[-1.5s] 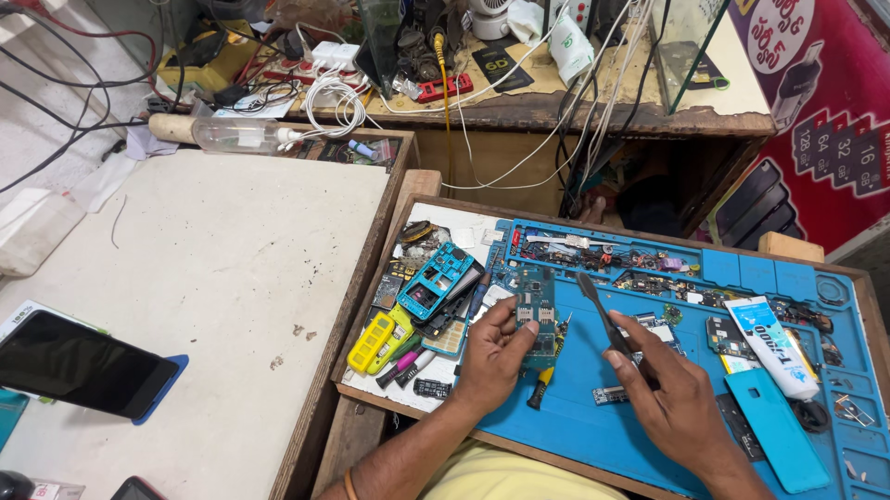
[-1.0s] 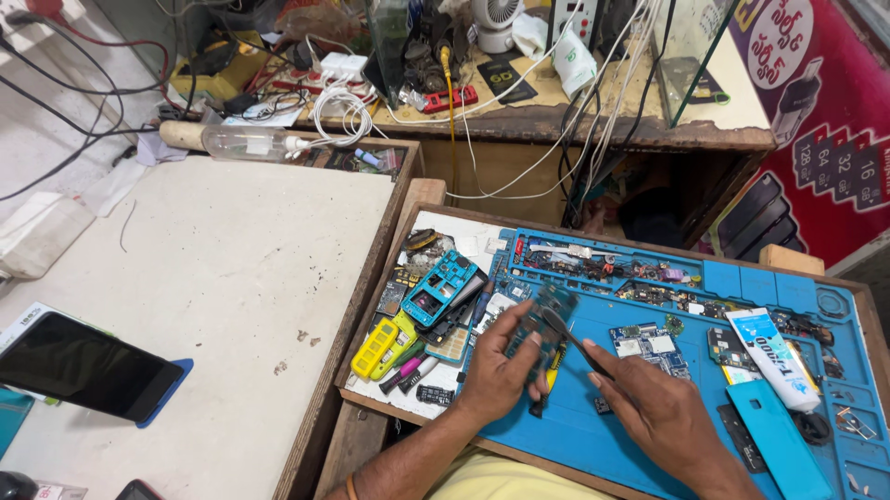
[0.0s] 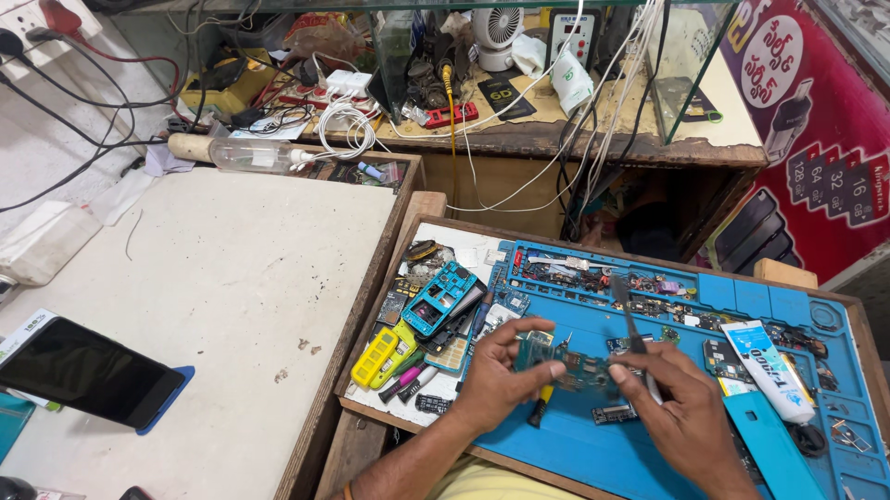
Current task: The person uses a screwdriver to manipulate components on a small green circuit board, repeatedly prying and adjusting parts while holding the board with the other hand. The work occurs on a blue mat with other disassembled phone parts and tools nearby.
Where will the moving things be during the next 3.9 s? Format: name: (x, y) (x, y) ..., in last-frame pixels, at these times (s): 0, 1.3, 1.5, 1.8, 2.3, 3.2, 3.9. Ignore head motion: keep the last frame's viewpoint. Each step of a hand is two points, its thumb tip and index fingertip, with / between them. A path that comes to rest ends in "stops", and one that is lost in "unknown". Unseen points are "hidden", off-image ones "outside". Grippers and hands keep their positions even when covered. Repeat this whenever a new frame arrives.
long green circuit board: (570, 369) (548, 351) (530, 331) (534, 335) (529, 331) (574, 376) (575, 365)
dark cleaning brush: (631, 329) (573, 346) (562, 353) (569, 348) (560, 350) (623, 319) (605, 331)
left hand: (559, 370)/(552, 330) (562, 374)/(562, 358) (542, 351)/(540, 325) (552, 355)/(549, 344) (542, 353)/(541, 325) (575, 398)/(582, 347) (554, 354)/(538, 309)
right hand: (620, 376)/(617, 361) (600, 391)/(589, 338) (599, 402)/(581, 351) (599, 395)/(586, 345) (598, 399)/(579, 348) (614, 379)/(610, 379) (600, 385)/(598, 379)

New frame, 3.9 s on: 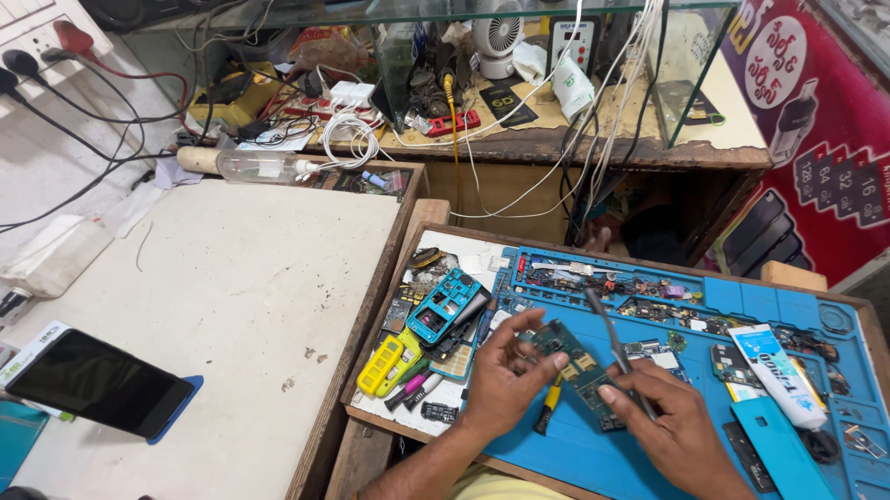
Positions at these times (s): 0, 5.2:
long green circuit board: (581, 372) (614, 325)
dark cleaning brush: (612, 337) (656, 306)
right hand: (607, 393)/(606, 387) (642, 350)/(632, 355)

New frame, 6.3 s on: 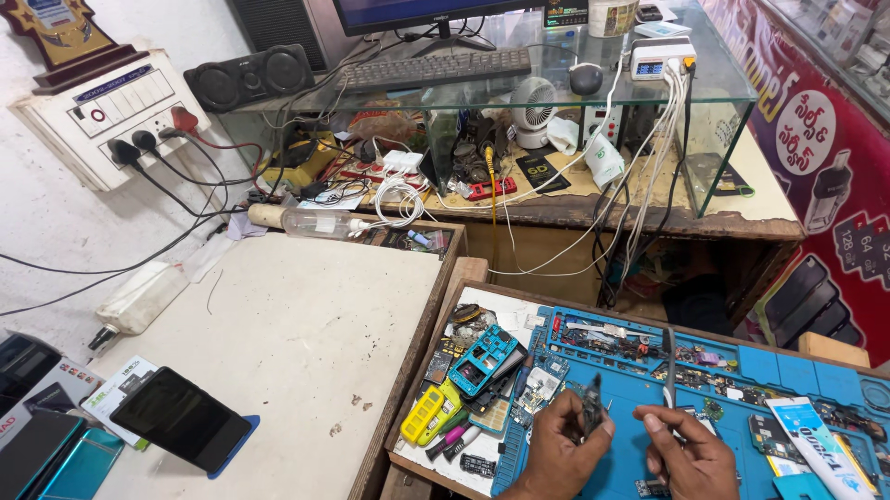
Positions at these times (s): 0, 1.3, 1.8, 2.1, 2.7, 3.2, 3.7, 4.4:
long green circuit board: (592, 408) (586, 387) (633, 407) (636, 412) (579, 384) (589, 383) (569, 374) (566, 377)
dark cleaning brush: (670, 371) (642, 419) (684, 431) (672, 408) (584, 430) (596, 409) (586, 411) (587, 419)
left hand: (613, 424)/(594, 424) (586, 405)/(564, 363) (626, 434)/(613, 389) (637, 450)/(625, 395) (549, 375)/(585, 371) (558, 377)/(593, 390) (546, 370)/(580, 371) (545, 370)/(576, 368)
right hand: (653, 420)/(643, 407) (633, 428)/(640, 384) (652, 436)/(691, 383) (645, 443)/(692, 384) (621, 470)/(611, 428) (630, 449)/(619, 404) (615, 467)/(600, 418) (619, 471)/(602, 421)

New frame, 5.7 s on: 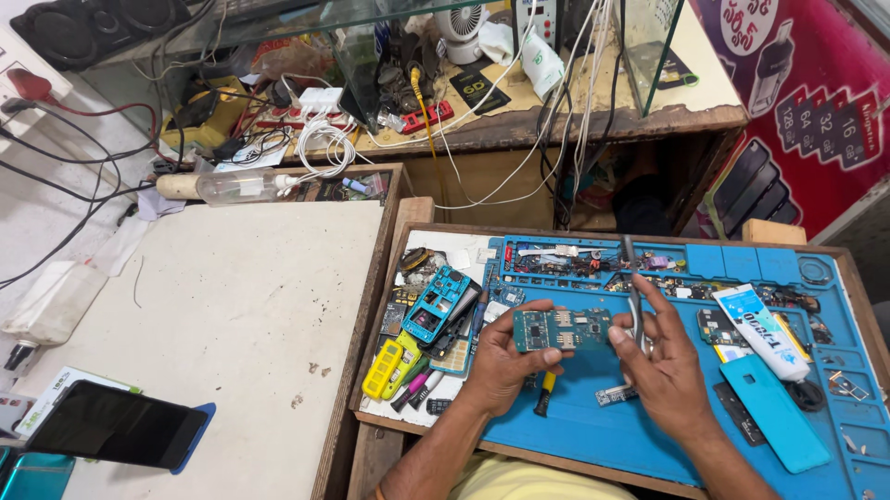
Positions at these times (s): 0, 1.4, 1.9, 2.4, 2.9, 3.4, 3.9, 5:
long green circuit board: (562, 329) (505, 334) (520, 334) stops
dark cleaning brush: (634, 289) (678, 273) (652, 282) (865, 269) (751, 261) (714, 316) (713, 359) (694, 319)
small green circuit board: (716, 326) (716, 326) (716, 326) (716, 326) (716, 326) (659, 327) (574, 313) (564, 293)
left hand: (558, 354)/(552, 306) (500, 310)/(506, 285) (521, 337)/(516, 306) (513, 330)/(507, 297) (521, 331)/(512, 298) (618, 381)/(629, 363) (574, 332)/(581, 325) (541, 291)/(550, 276)
right hand: (614, 338)/(631, 283) (653, 336)/(688, 269) (621, 371)/(664, 274) (797, 324)/(875, 258) (729, 331)/(758, 264) (688, 351)/(709, 288) (648, 359)/(668, 309) (639, 356)/(639, 330)

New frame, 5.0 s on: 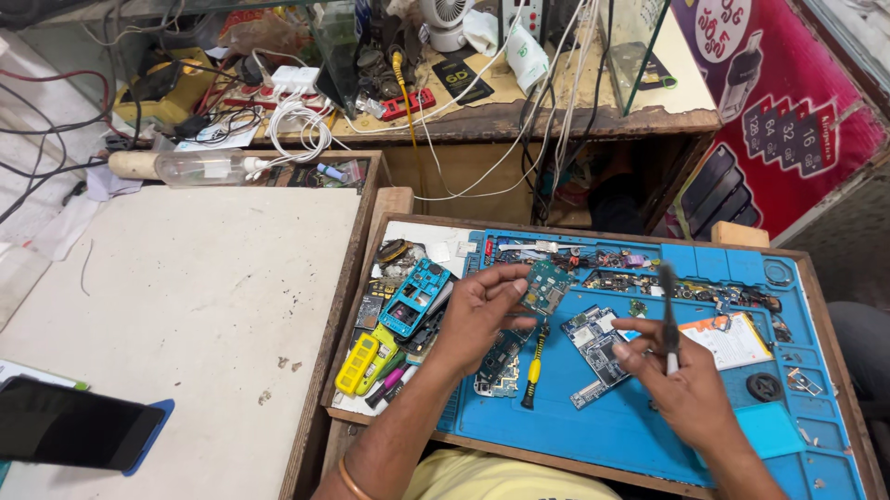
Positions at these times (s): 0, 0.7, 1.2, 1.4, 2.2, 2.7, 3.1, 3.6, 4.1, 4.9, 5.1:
dark cleaning brush: (669, 317) (631, 320) (619, 336) (615, 334) (610, 336) (623, 323) (581, 354) (586, 351) stops
small green circuit board: (545, 287) (533, 338) (529, 341) (530, 341) (530, 354) (536, 350) (527, 378) (531, 363) stops
left hand: (522, 285)/(530, 270) (519, 354)/(519, 314) (524, 361)/(519, 312) (534, 376)/(519, 311) (542, 389)/(526, 322) (528, 371)/(536, 331) (504, 384)/(528, 320) (521, 380)/(528, 322) (521, 399)/(529, 330) stops
right hand: (615, 352)/(615, 326) (571, 358)/(565, 344) (569, 358)/(566, 329) (567, 359)/(565, 326) (561, 365)/(557, 337) (560, 367)/(565, 340) (536, 408)/(538, 349) (540, 396)/(544, 343) (539, 397)/(545, 341) stops

